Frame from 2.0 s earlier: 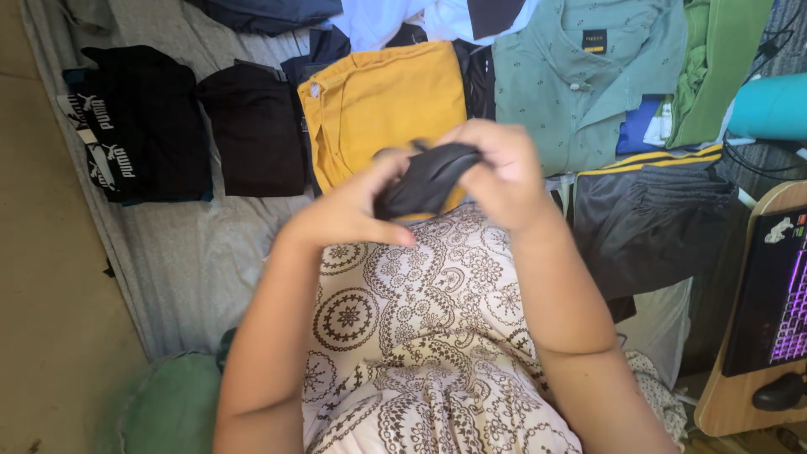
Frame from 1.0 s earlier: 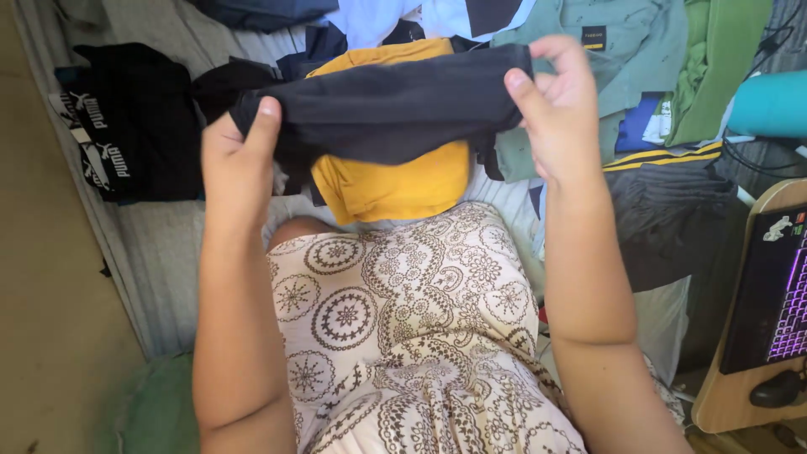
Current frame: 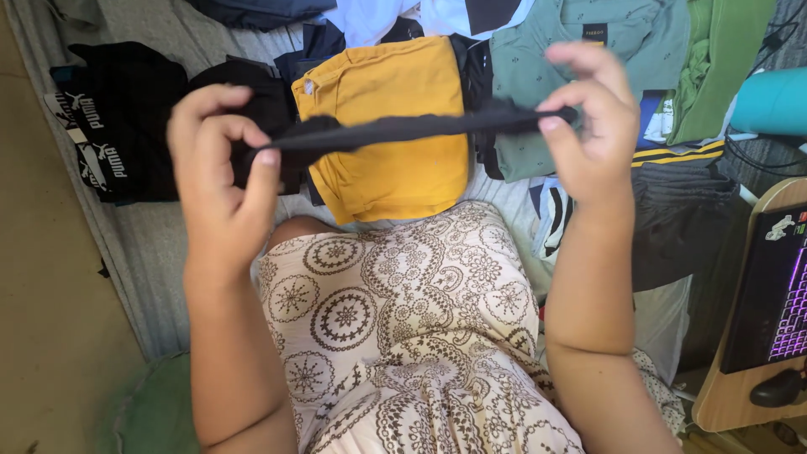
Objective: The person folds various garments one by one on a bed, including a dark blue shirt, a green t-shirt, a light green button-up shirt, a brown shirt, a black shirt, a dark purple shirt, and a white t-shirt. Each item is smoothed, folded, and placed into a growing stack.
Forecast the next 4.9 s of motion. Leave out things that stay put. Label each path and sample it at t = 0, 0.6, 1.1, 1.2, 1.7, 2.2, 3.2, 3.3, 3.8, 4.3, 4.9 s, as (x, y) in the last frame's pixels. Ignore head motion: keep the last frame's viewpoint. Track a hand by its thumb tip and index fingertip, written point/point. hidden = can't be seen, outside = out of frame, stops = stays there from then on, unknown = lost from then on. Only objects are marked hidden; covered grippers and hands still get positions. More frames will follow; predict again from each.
small black garment with white tag: (403, 129) (394, 144) (374, 203) (358, 215) (248, 158) (252, 147) (252, 136) stops
dark purple shorts: (492, 14) (492, 14) (492, 14) (492, 14) (492, 14) (492, 14) outside (408, 5) (458, 127) (454, 197) (428, 161)
left hand: (267, 141)/(255, 135) (362, 155)/(359, 148) (362, 215)/(363, 197) (324, 219)/(332, 202) (212, 171)/(171, 132) (260, 157)/(235, 120) (299, 126)/(273, 85) (313, 114)/(298, 77) (441, 247)/(463, 228) (404, 206)/(395, 174) (374, 178)/(381, 154)
right hand: (542, 113)/(546, 103) (450, 180)/(427, 150) (401, 209)/(401, 182) (394, 224)/(396, 201) (294, 165)/(289, 135) (360, 200)/(351, 189) (480, 11)/(479, 9) (430, 90)/(429, 70) (485, 185)/(465, 169) (506, 155)/(496, 137) (423, 212)/(420, 196)

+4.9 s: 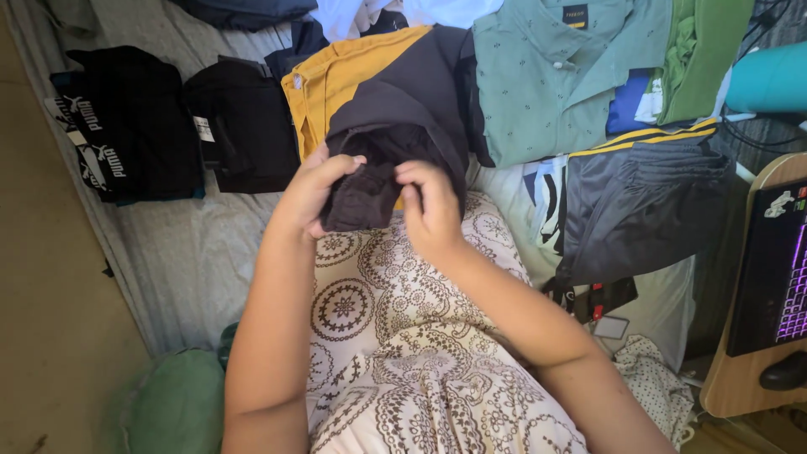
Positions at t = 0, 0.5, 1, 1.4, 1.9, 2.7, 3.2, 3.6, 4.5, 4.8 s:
dark purple shorts: (397, 132) (392, 144) (402, 153) (419, 160) (411, 139) (420, 115) (547, 133) (485, 216) outside (456, 38)
left hand: (357, 161)/(365, 138) (355, 213)/(370, 171) (342, 183)/(361, 188) (344, 251)/(341, 192) (122, 109)/(135, 48) (112, 90)/(162, 57) (437, 328)/(408, 289) (419, 191)/(415, 56) outside (283, 127)/(307, 94)
right hand: (407, 193)/(403, 177) (411, 167)/(410, 125) (412, 194)/(425, 195) (505, 171)/(514, 129) (675, 154)/(648, 161) (645, 85)/(612, 91) outside (493, 190)/(461, 177) unknown

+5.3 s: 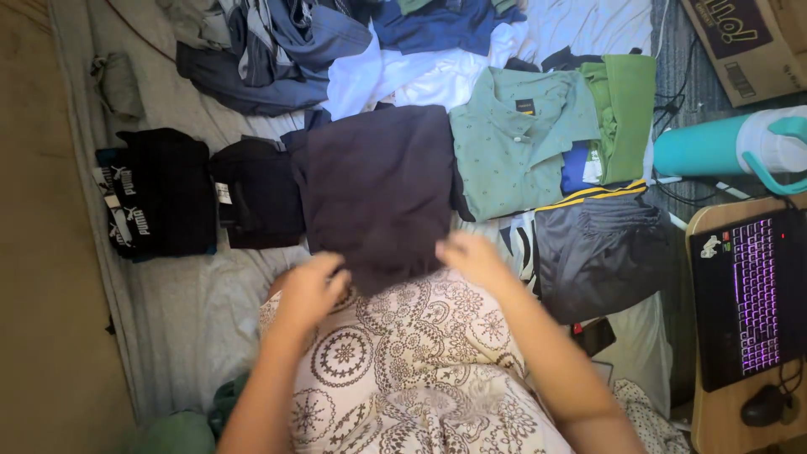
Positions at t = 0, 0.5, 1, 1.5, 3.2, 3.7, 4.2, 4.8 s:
dark purple shorts: (378, 195) (365, 165) (368, 180) (549, 278) (604, 248) stops
navy blue underwear: (439, 28) (439, 28) (439, 28) (439, 28) (439, 28) (390, 23) (353, 133) (347, 145)
left hand: (343, 271)/(339, 257) (325, 198)/(289, 178) (315, 210)/(312, 215) (464, 303)/(455, 254) (414, 341)/(425, 333) unknown
right hand: (439, 250)/(446, 250) (401, 172)/(443, 148) (415, 179)/(433, 176) (608, 284)/(633, 254) (459, 85)/(456, 70) (438, 28)/(436, 11) (341, 215)/(338, 208) (371, 215)/(381, 206)

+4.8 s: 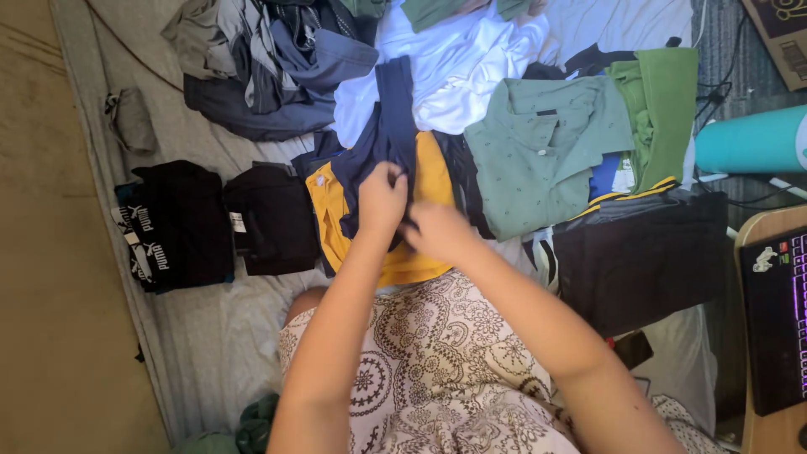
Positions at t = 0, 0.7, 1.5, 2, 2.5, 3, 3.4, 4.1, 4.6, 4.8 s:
navy blue underwear: (382, 151) (392, 214) (372, 279) (472, 269) (421, 329) (388, 215) (397, 259) (377, 225) (392, 220) (389, 235)
left hand: (403, 172)/(397, 170) (420, 299)/(424, 283) (311, 320)/(298, 302) (404, 451)/(408, 414) (412, 330)/(387, 254) (362, 295)/(372, 277) (383, 328)/(382, 312) (364, 260)/(344, 250) (368, 257)/(352, 243) (369, 315)/(386, 291)
right hand: (409, 225)/(419, 215) (446, 227)/(449, 206) (489, 309)/(442, 306) (557, 202)/(557, 194) (451, 351)/(396, 317) (491, 254)/(468, 236) (456, 293)/(451, 280) (399, 224)/(398, 191) (432, 234)/(426, 227) (447, 283)/(416, 271)

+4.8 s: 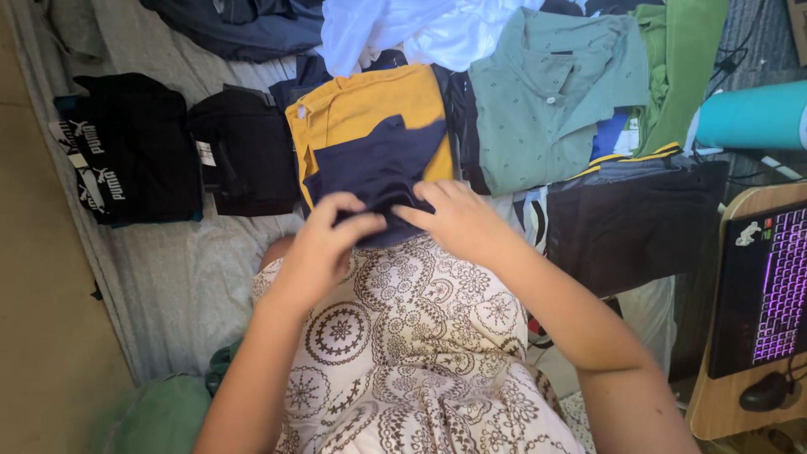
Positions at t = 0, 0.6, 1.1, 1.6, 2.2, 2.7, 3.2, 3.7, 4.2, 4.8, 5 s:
navy blue underwear: (376, 174) (426, 336) (392, 182) (388, 164) (361, 160) (357, 197) (302, 296) (72, 175) (85, 152) (118, 129) (118, 129)
left hand: (348, 249)/(368, 223) (342, 266)/(338, 229) (358, 258)/(361, 249) (367, 207)/(362, 184) (344, 218)/(332, 203) (343, 218)/(320, 215) (295, 300)/(356, 249) (96, 201)/(91, 188) (212, 186)/(163, 151) (263, 151)/(199, 100) (392, 154)/(391, 122)
right hand: (431, 226)/(401, 211) (471, 221)/(469, 171) (472, 221)/(451, 213) (436, 168)/(432, 148) (393, 154)/(389, 131) (385, 189)/(386, 167) (364, 253)/(353, 199) (271, 170)/(270, 111) (405, 225)/(402, 202) (442, 170)/(438, 155) (418, 71)/(404, 57)

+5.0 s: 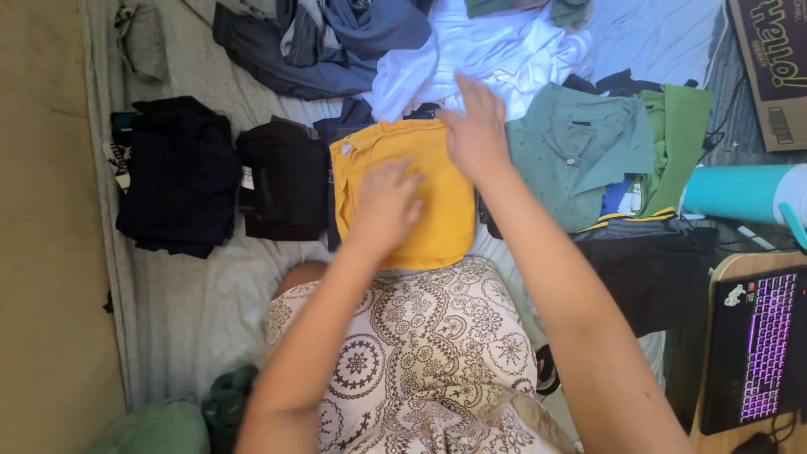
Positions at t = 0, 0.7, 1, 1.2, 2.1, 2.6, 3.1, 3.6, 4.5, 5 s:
white t-shirt with eagle print: (419, 69) (424, 172) (427, 237) (419, 247) (468, 180) (497, 136) (471, 186) (469, 201) (412, 87) (530, 212)
left hand: (417, 205)/(421, 176) (396, 176)/(394, 150) (393, 285)/(392, 242) (350, 270)/(323, 247) (294, 66)/(291, 52) outside (407, 246)/(401, 222) (361, 279)/(335, 230) (185, 170)/(177, 163) (364, 276)/(347, 251)
right hand: (452, 129)/(440, 115) (408, 331)/(394, 336) (465, 260)/(489, 221) (467, 252)/(485, 222) (615, 211)/(619, 206) (805, 155)/(804, 135) (506, 175)/(533, 151) (515, 177)/(538, 168) unknown

